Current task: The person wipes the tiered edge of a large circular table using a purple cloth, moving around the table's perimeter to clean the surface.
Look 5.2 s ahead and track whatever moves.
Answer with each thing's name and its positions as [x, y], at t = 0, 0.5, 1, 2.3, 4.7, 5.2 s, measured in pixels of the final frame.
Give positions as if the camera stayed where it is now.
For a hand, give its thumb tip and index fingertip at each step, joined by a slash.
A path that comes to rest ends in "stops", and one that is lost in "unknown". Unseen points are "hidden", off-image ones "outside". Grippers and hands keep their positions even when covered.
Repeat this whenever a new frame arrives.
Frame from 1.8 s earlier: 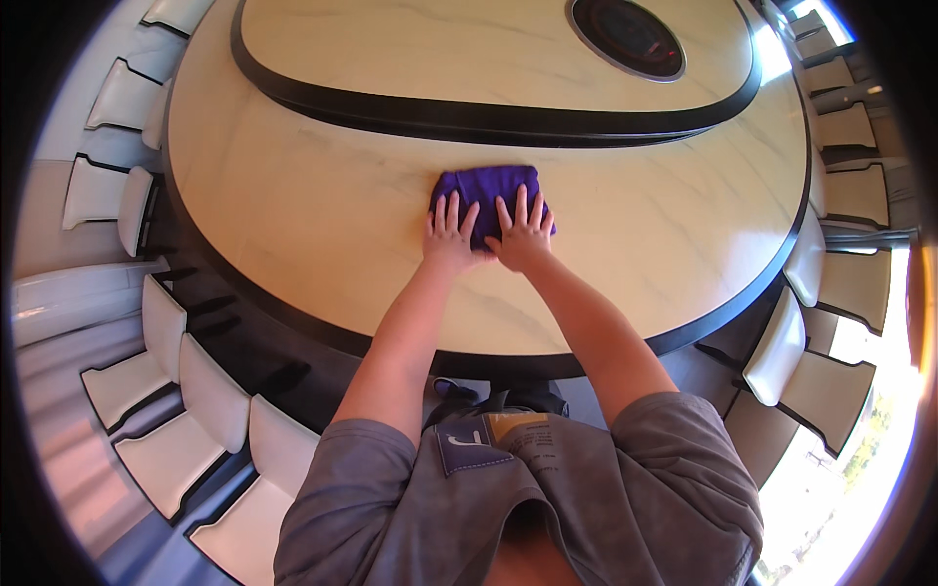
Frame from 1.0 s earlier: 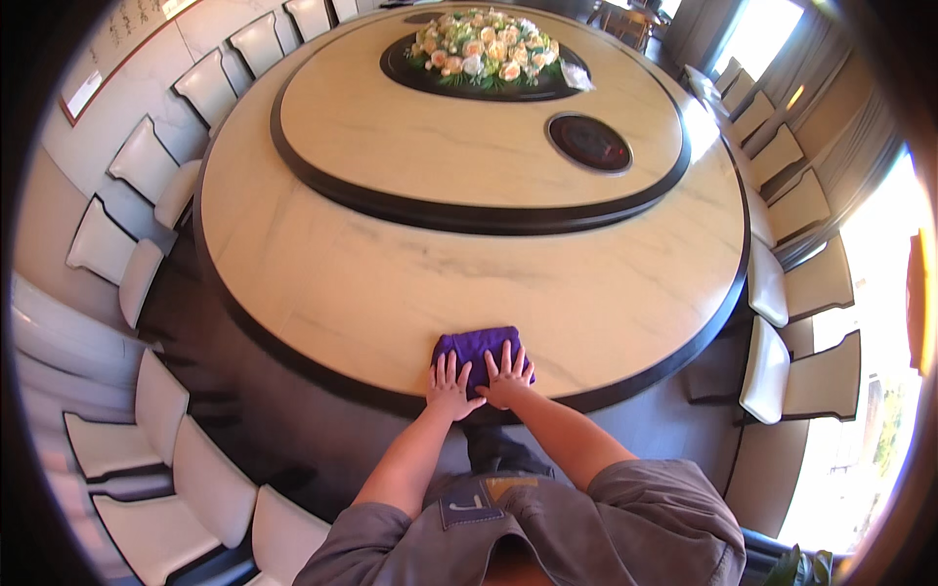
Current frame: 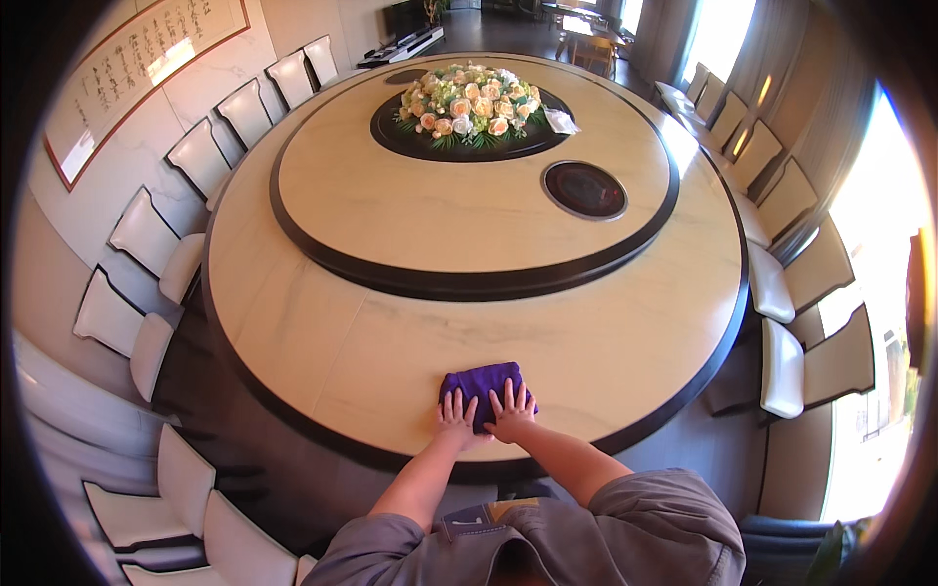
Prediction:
purple cloth: [485, 394] [473, 439] [453, 331] [424, 422] [414, 335] [380, 401]

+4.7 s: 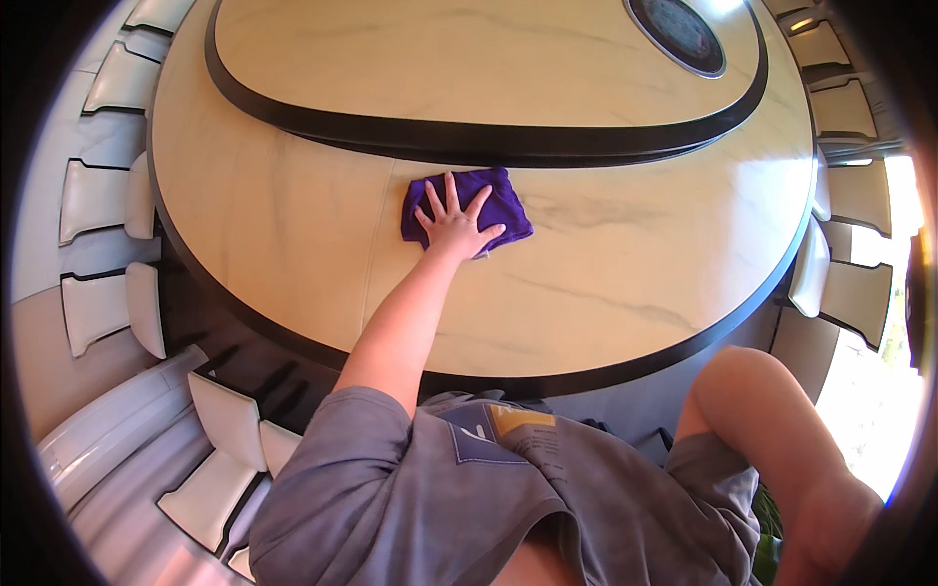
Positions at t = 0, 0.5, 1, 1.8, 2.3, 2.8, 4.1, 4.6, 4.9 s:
purple cloth: [466, 209] [435, 305] [400, 354] [389, 188] [366, 267] [344, 317] [331, 266] [305, 307] [309, 245]
left hand: [501, 231]/[483, 189] [460, 332]/[457, 292] [427, 380]/[423, 344] [414, 204]/[412, 173] unknown

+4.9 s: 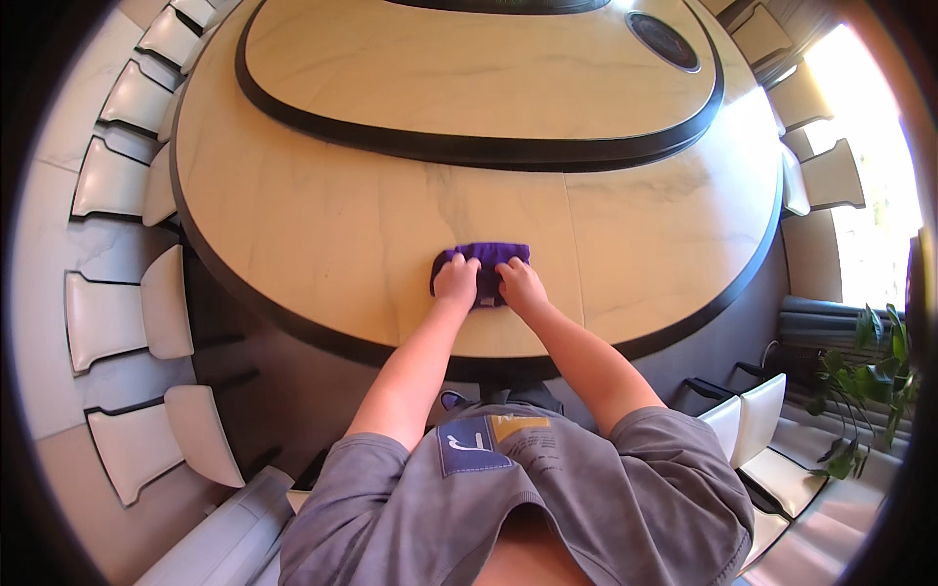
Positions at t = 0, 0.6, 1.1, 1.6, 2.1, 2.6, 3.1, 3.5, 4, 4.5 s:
purple cloth: [481, 272] [469, 200] [437, 333] [434, 297] [416, 195] [385, 285] [360, 313] [364, 197] [348, 220] [308, 305]
left hand: [471, 269]/[473, 268] [460, 203]/[461, 202] [426, 334]/[431, 327] [422, 298]/[426, 293] [404, 195]/[410, 190] [373, 290]/[378, 282] [353, 308]/[354, 301] [356, 204]/[359, 192] [339, 226]/[344, 213] [300, 311]/[303, 299]
right hand: [504, 278]/[498, 270] [491, 209]/[486, 201] [460, 342]/[456, 331] [455, 304]/[447, 293] [435, 200]/[428, 190] [404, 296]/[399, 282] [381, 321]/[375, 307] [380, 208]/[377, 194] [362, 230]/[359, 219] [318, 321]/[316, 309]

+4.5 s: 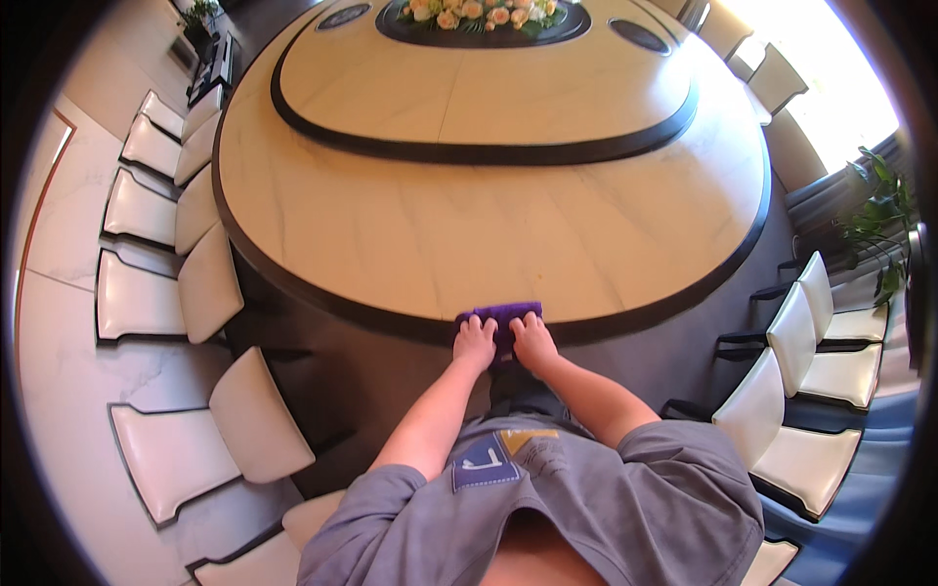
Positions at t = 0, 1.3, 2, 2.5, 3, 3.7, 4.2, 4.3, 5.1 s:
purple cloth: [500, 328] [437, 286] [414, 249] [408, 207] [350, 300] [373, 195] [348, 227] [328, 251] [322, 232]
left hand: [489, 340]/[490, 326] [426, 295]/[428, 284] [409, 248]/[412, 239] [399, 214]/[401, 205] [343, 303]/[347, 295] [370, 197]/[370, 186] [342, 229]/[344, 223] [323, 252]/[326, 247] [319, 231]/[323, 223]
right hand: [519, 337]/[515, 327] [448, 296]/[449, 289] [433, 252]/[430, 244] [422, 212]/[422, 206] [362, 311]/[361, 303] [387, 199]/[387, 188] [359, 234]/[359, 225] [339, 260]/[340, 251] [333, 241]/[331, 229]

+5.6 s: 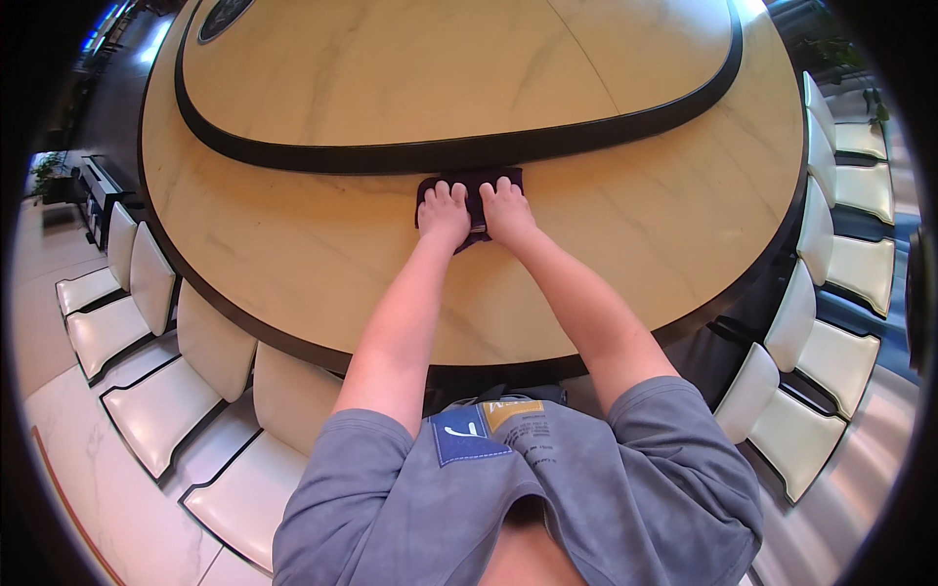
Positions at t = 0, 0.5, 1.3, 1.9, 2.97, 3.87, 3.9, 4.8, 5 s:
purple cloth: [471, 204] [445, 330] [421, 206] [375, 308] [394, 345] [396, 292] [409, 285] [267, 289] [274, 283]
left hand: [458, 212]/[455, 197] [437, 330]/[437, 322] [413, 210]/[413, 200] [364, 310]/[370, 304] [383, 343]/[387, 340] [395, 283]/[404, 279] [407, 276]/[416, 271] [260, 290]/[264, 287] [267, 282]/[270, 278]
right hand: [492, 211]/[489, 199] [470, 337]/[466, 327] [449, 214]/[442, 201] [390, 328]/[391, 320] [394, 369]/[403, 362] [396, 311]/[411, 305] [409, 304]/[425, 298] [268, 311]/[273, 303] [274, 298]/[279, 290]

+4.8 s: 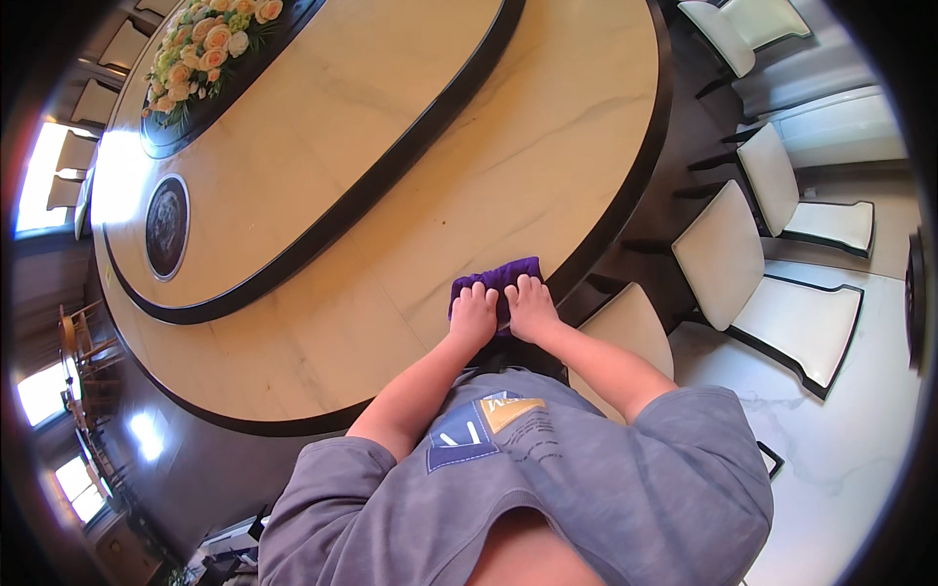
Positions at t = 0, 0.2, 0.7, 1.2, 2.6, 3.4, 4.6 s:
purple cloth: [497, 292] [495, 279] [482, 144] [473, 240] [411, 261] [386, 365] [354, 401]
left hand: [492, 303]/[492, 296] [489, 289]/[488, 283] [471, 140]/[461, 149] [462, 257]/[461, 247] [396, 283]/[399, 270] [337, 394]/[337, 376] [289, 439]/[289, 430]
right hand: [519, 305]/[516, 289] [511, 287]/[507, 274] [486, 142]/[483, 128] [491, 249]/[488, 228] [432, 260]/[427, 251] [384, 378]/[378, 350] [359, 402]/[356, 389]

